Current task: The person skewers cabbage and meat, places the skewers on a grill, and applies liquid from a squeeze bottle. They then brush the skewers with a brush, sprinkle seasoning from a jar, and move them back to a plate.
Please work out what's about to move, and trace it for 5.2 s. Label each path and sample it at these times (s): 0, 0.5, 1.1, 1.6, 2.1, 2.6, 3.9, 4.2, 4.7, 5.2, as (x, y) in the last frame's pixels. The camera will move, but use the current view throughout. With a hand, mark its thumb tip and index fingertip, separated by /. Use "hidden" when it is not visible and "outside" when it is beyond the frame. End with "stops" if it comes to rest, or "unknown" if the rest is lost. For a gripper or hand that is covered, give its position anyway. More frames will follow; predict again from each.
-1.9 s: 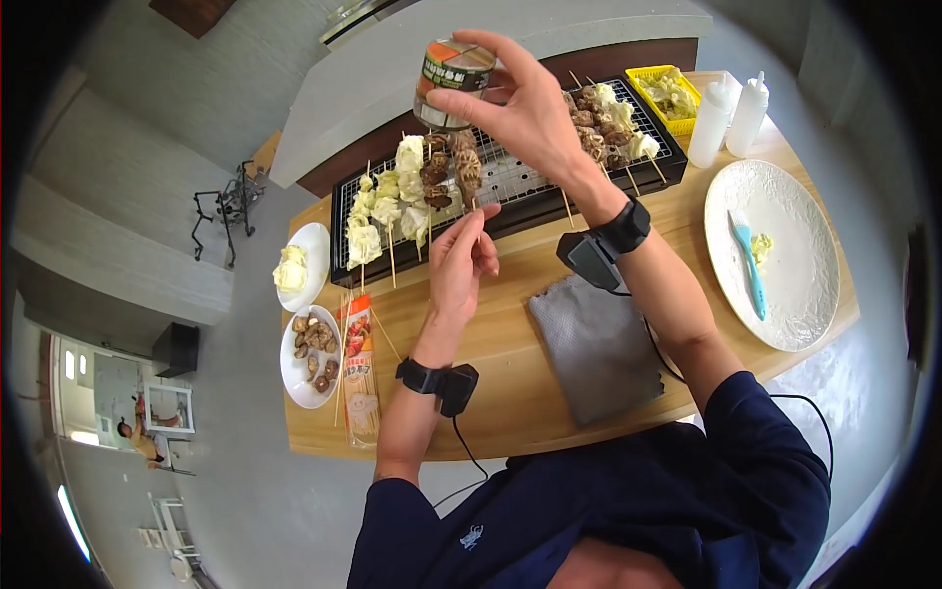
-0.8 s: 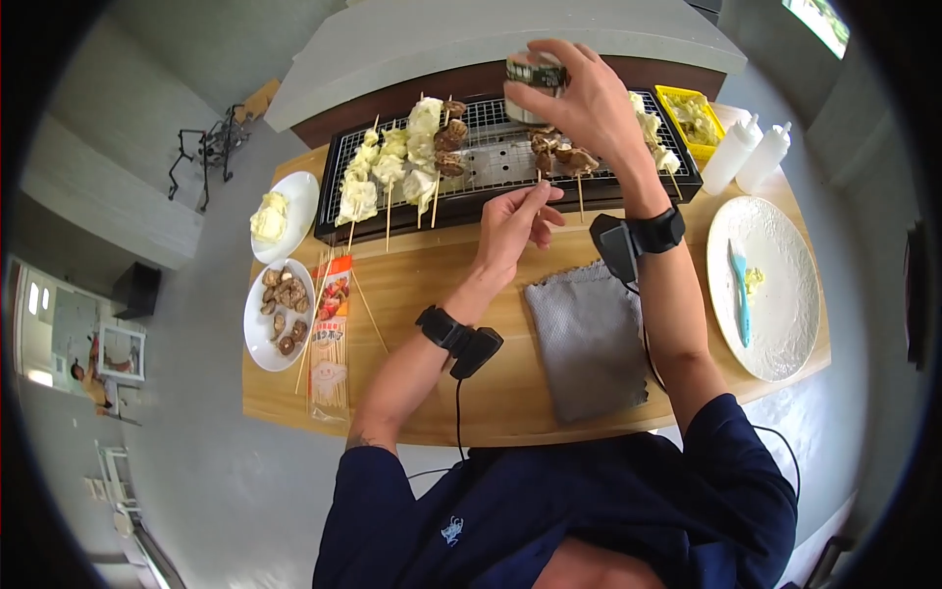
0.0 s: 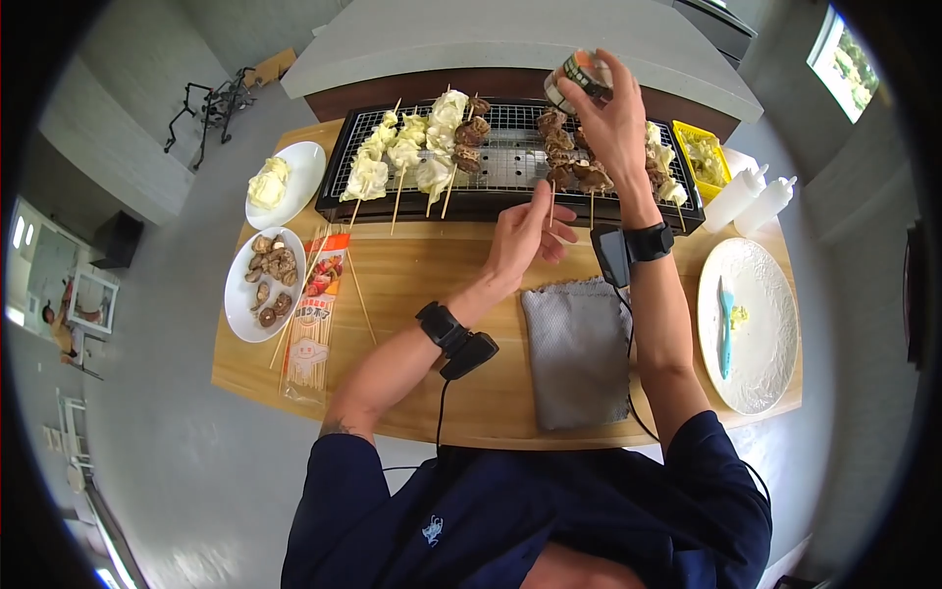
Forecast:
seasoning jar: (578, 82) (524, 95) (504, 102) (555, 68) (547, 76) (550, 79) (561, 64) (495, 91) (476, 76) (525, 64)
meat skewer: (471, 135) (471, 135) (477, 153) (502, 142) (487, 137) (515, 144) stops
left hand: (547, 186)/(569, 221) (430, 201)/(476, 213) (466, 202)/(487, 208) (486, 217)/(503, 221) (485, 214)/(492, 208) (498, 217)/(498, 215) (481, 203)/(500, 217) (406, 201)/(445, 208) (423, 202)/(443, 205) (420, 188)/(435, 186)
right hand: (561, 87)/(598, 56) (509, 108)/(532, 59) (488, 119)/(514, 72) (540, 78)/(584, 46) (534, 84)/(567, 51) (534, 90)/(571, 49) (551, 69)/(592, 38) (485, 109)/(517, 57) (469, 86)/(510, 35) (522, 75)/(560, 32)

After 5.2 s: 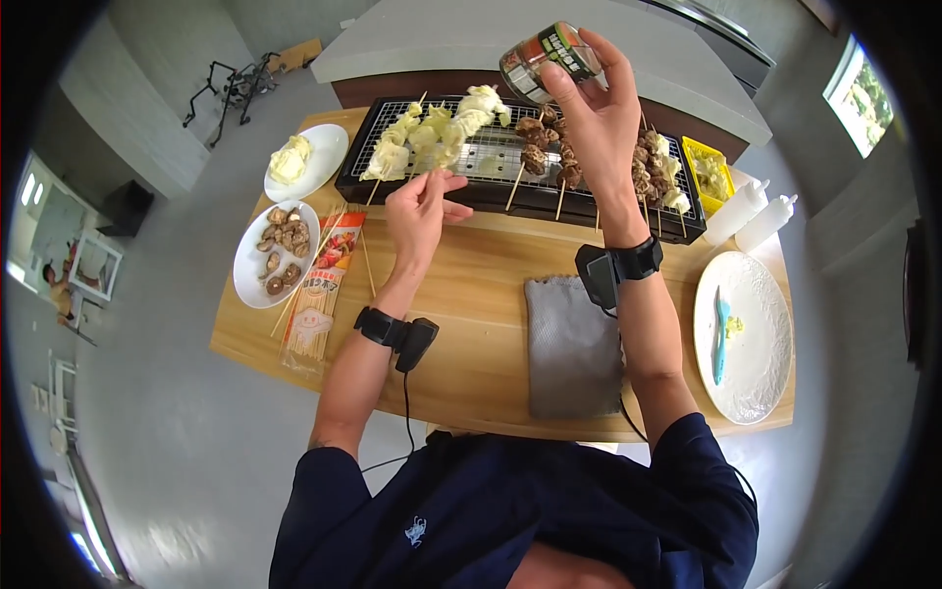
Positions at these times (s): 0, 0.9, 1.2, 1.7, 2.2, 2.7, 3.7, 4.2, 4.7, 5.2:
seasoning jar: (548, 63) (495, 109) (486, 73) (497, 59) (524, 79) (430, 103) (487, 54) (500, 50) (464, 74) (459, 89)
large cabbage skewer: (462, 125) (468, 140) (469, 138) (466, 138) (487, 134) (475, 145) stops
small cabbage skewer: (428, 133) (428, 133) (428, 133) (428, 133) (428, 133) (428, 133) (436, 126) (461, 125) (443, 131) (435, 131)
left hand: (440, 171)/(454, 172) (464, 192)/(470, 194) (459, 188)/(472, 202) (452, 186)/(470, 196) (473, 179)/(491, 194) (386, 186)/(433, 200) (419, 182)/(446, 195) (425, 184)/(454, 197) (417, 186)/(447, 194) (427, 188)/(454, 199)
right hand: (544, 71)/(581, 39) (477, 126)/(503, 79) (470, 82)/(501, 39) (482, 57)/(517, 28) (511, 90)/(545, 48) (417, 118)/(440, 73) (477, 55)/(511, 25) (492, 49)/(526, 22) (453, 74)/(484, 43) (444, 95)/(462, 59)

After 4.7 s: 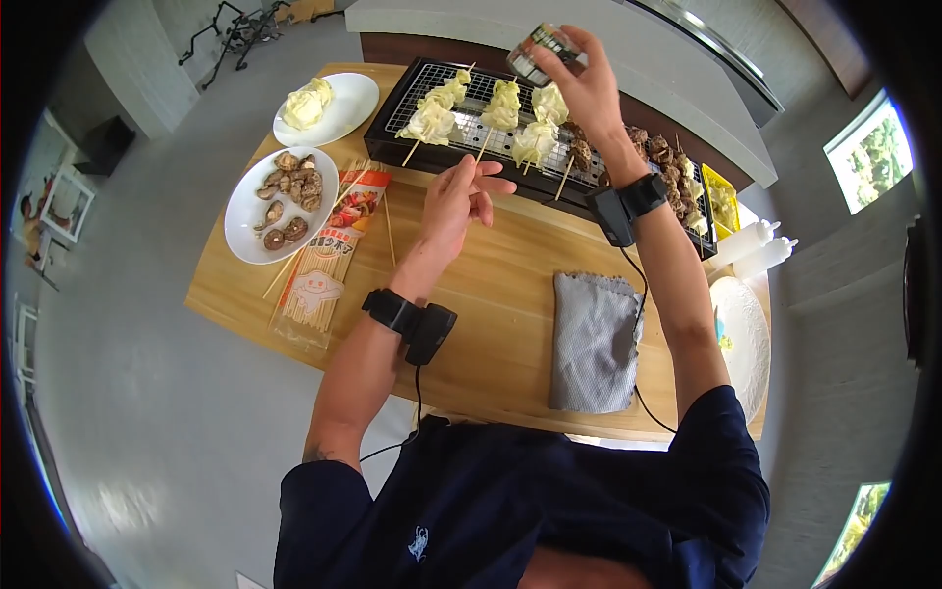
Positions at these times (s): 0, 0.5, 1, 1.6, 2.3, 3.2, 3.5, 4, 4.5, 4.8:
seasoning jar: (545, 56) (534, 69) (505, 57) (460, 55) (468, 15) (486, 42) (456, 64) (471, 46) (527, 50) (704, 188)
medium cabbage skewer: (437, 110) (437, 110) (437, 110) (439, 112) (417, 90) (436, 109) (436, 116) (437, 111) stops
left hand: (470, 156)/(497, 171) (481, 160)/(499, 177) (391, 146)/(423, 158) (418, 152)/(441, 152) (408, 133)/(432, 142) (415, 144)/(438, 153) (418, 142)/(441, 155) (422, 137)/(441, 152) (401, 132)/(431, 146) (398, 139)/(433, 160)
right hand: (540, 53)/(568, 32) (520, 70)/(542, 41) (497, 61)/(519, 30) (442, 56)/(469, 23) (464, 11)/outside (472, 43)/(501, 15) (439, 75)/(454, 39) (450, 44)/(485, 22) (551, 37)/(545, 34) (729, 175)/(710, 145)

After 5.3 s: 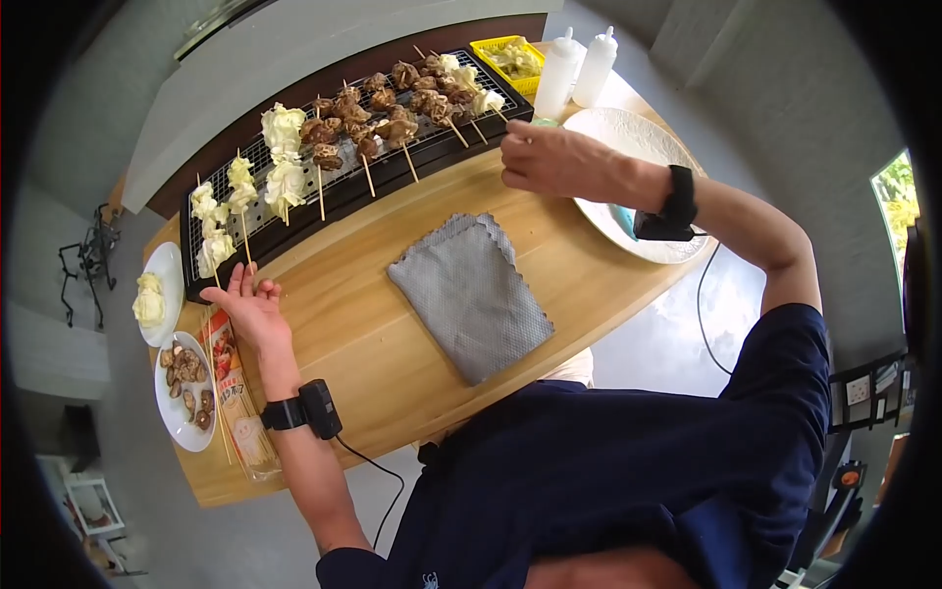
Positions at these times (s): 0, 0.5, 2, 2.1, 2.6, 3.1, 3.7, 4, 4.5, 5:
seasoning jar: (543, 130) (530, 137) (530, 145) stops
left hand: (202, 288)/(244, 263) (199, 288)/(245, 262) (223, 278)/(270, 263) (223, 277)/(269, 262) (224, 272)/(271, 263) (225, 270)/(271, 270) (232, 265)/(281, 259) (242, 259)/(281, 257) (288, 291)/(287, 299) (228, 283)/(206, 294)
right hand: (546, 166)/(529, 167) (531, 174)/(516, 171) (382, 284)/(364, 259) (381, 288)/(354, 255) (387, 288)/(353, 251) (381, 281)/(349, 248) (371, 274)/(345, 249) stops

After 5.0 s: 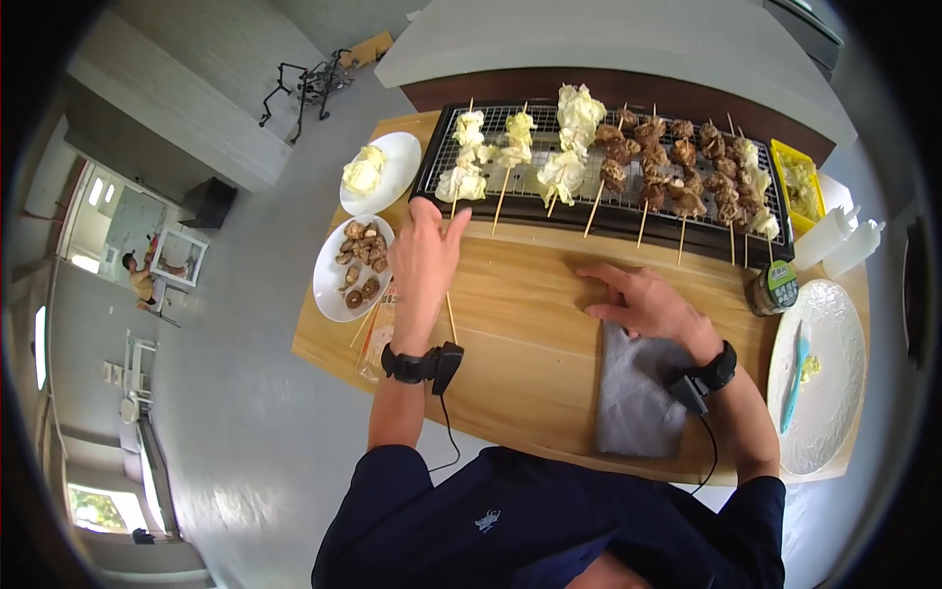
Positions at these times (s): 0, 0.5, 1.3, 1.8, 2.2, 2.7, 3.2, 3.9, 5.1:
medium cabbage skewer: (467, 158) (466, 156) (464, 145) (478, 138) (482, 143) (463, 147) (472, 142) (450, 149) (469, 143)
left hand: (461, 223)/(435, 219) (461, 212)/(442, 218) (433, 190)/(419, 198) (449, 190)/(445, 202) (454, 193)/(458, 201) (433, 196)/(444, 200) (442, 191)/(458, 190) (428, 199)/(442, 190) (438, 190)/(455, 197)

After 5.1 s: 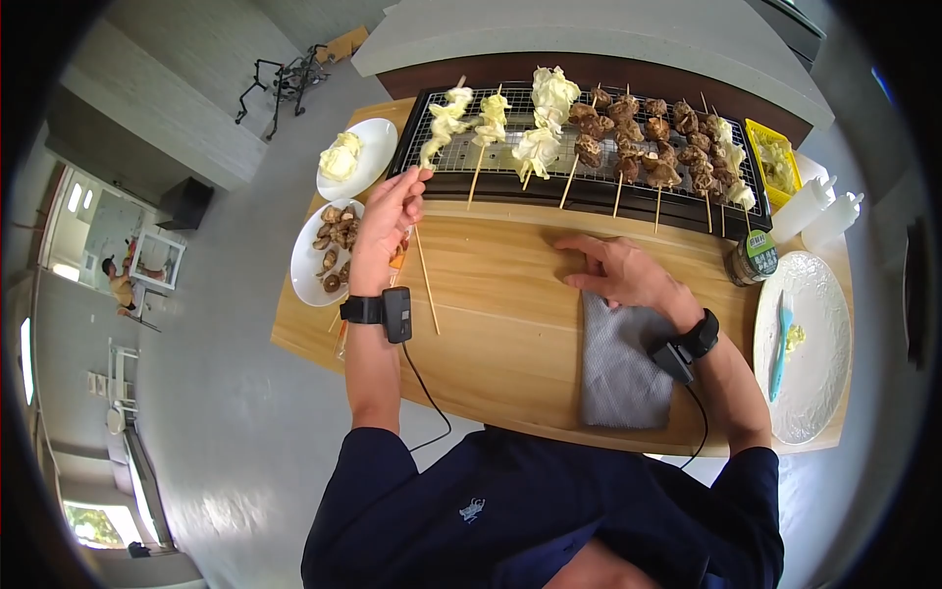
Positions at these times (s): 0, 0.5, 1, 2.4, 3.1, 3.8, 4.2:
medium cabbage skewer: (445, 125) (414, 135) (458, 112) (418, 132) (414, 130) (418, 130) (458, 116)
left hand: (414, 169)/(431, 176) (407, 174)/(422, 181) (437, 156)/(453, 161) (403, 173)/(417, 179) (401, 168)/(384, 192) (396, 171)/(408, 183) (420, 162)/(434, 174)

